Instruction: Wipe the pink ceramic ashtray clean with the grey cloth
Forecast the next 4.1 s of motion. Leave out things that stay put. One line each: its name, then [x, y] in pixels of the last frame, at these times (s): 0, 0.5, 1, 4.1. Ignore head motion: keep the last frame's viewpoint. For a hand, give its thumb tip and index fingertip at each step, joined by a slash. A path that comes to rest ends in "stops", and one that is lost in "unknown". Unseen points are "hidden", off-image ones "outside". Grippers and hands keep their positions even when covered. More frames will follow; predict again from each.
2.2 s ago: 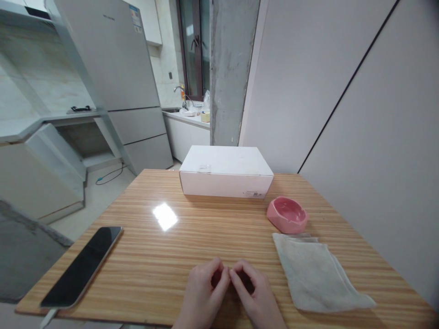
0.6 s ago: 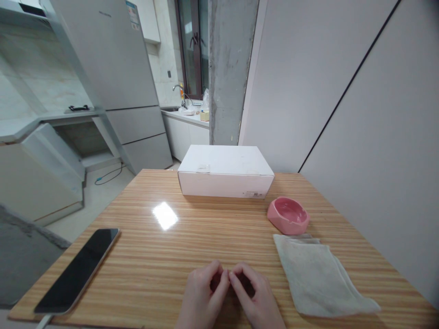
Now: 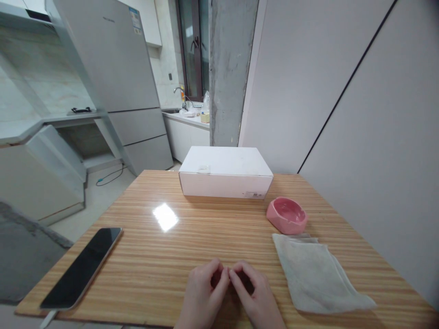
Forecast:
pink ceramic ashtray: [287, 216] [287, 216] [292, 214] [176, 208]
grey cloth: [316, 275] [316, 275] [316, 275] [163, 260]
left hand: [227, 267]/[222, 287] [294, 247]/[282, 205] [305, 234]/[289, 203] [158, 264]/[152, 241]
right hand: [229, 271]/[227, 283] [238, 273]/[243, 300] [234, 273]/[239, 296] [263, 285]/[261, 308]

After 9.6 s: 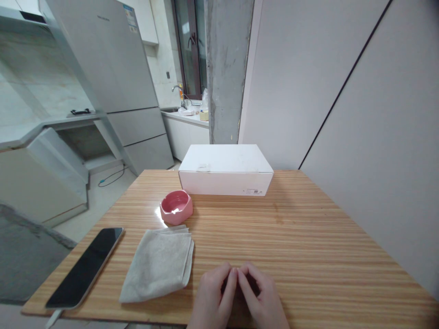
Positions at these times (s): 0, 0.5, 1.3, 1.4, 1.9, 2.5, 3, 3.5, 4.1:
pink ceramic ashtray: [176, 207] [176, 207] [178, 205] [178, 205] [216, 206] [229, 206] stops
grey cloth: [159, 263] [159, 263] [159, 263] [159, 263] [159, 263] [159, 263] [159, 263] [169, 255] [247, 265]
left hand: [235, 271]/[233, 291] [235, 270]/[234, 290] [187, 211]/[173, 194] [187, 209]/[176, 196] [223, 213]/[215, 193] [238, 215]/[230, 194] [200, 253]/[205, 224] [167, 280]/[180, 254] [242, 288]/[253, 262]
right hand: [236, 271]/[236, 287] [236, 272]/[238, 288] [236, 269]/[238, 290] [235, 269]/[238, 290] [236, 269]/[238, 289] [235, 269]/[238, 290] [235, 271]/[239, 293] [235, 269]/[237, 291] [263, 240]/[245, 242]

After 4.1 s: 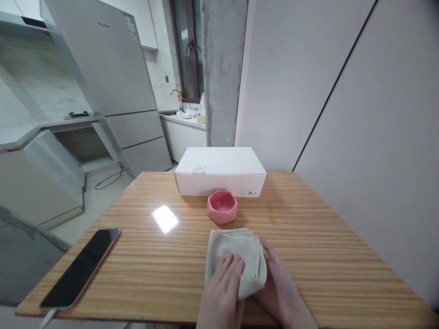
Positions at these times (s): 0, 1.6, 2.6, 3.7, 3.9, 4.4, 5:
pink ceramic ashtray: [222, 207] [227, 210] [221, 234] [224, 236] [225, 234] [223, 228] [229, 227]
grey cloth: [236, 260] hidden [226, 208] [232, 205] [232, 204] [235, 203] [237, 200]
left hand: [235, 286]/[246, 261] [230, 210]/[221, 192] [220, 203]/[225, 211] [222, 205]/[227, 215] [222, 207]/[224, 217] [222, 205]/[231, 212] [226, 209]/[234, 214]

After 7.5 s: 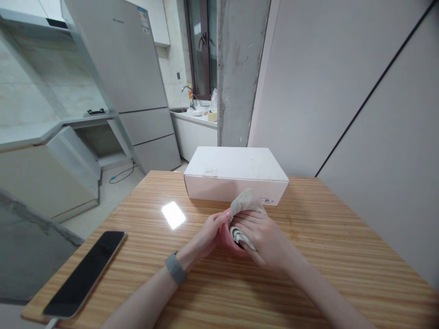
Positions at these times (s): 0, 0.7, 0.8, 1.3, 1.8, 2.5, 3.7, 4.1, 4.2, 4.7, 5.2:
pink ceramic ashtray: [230, 237] [229, 243] [230, 242] [234, 237] [234, 239] [233, 250] [238, 240] [235, 246] [235, 246] [235, 242] [240, 232]
grey cloth: [245, 217] [242, 223] [243, 222] [251, 220] [251, 221] [249, 227] [256, 223] [252, 226] [252, 225] [253, 226] [258, 219]
left hand: [233, 213]/[239, 219] [230, 210]/[238, 219] [230, 211]/[238, 220] [235, 216]/[248, 218] [233, 217]/[240, 225] [233, 215]/[239, 224] [233, 217]/[250, 222] [236, 219]/[242, 229] [236, 219]/[243, 230] [231, 214]/[246, 224] [238, 221]/[244, 222]
right hand: [238, 242]/[227, 233] [234, 250]/[224, 237] [235, 247]/[225, 235] [240, 244]/[232, 234] [239, 245]/[231, 237] [240, 254]/[229, 244] [245, 244]/[236, 241] [242, 249]/[236, 250] [241, 248]/[236, 250] [242, 252]/[233, 244] [246, 242]/[237, 237]

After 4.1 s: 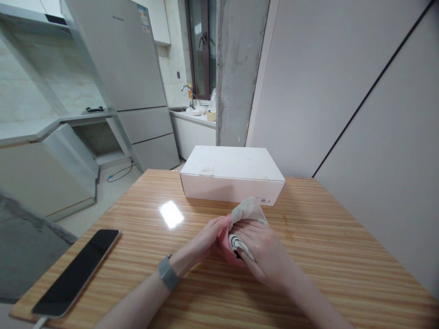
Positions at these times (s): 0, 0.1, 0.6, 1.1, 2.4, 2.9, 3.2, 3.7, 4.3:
pink ceramic ashtray: [230, 245] [230, 245] [230, 241] [234, 231] [227, 243] [230, 242] [229, 244] [232, 233] [232, 240]
grey cloth: [246, 225] [247, 224] [247, 225] [252, 217] [244, 227] [248, 222] [245, 225] [251, 221] [248, 224]
right hand: [235, 248]/[229, 249] [235, 246]/[230, 249] [236, 250]/[227, 242] [240, 240]/[231, 236] [234, 252]/[224, 243] [236, 247]/[227, 240] [235, 252]/[225, 245] [237, 245]/[229, 239] [236, 248]/[230, 248]

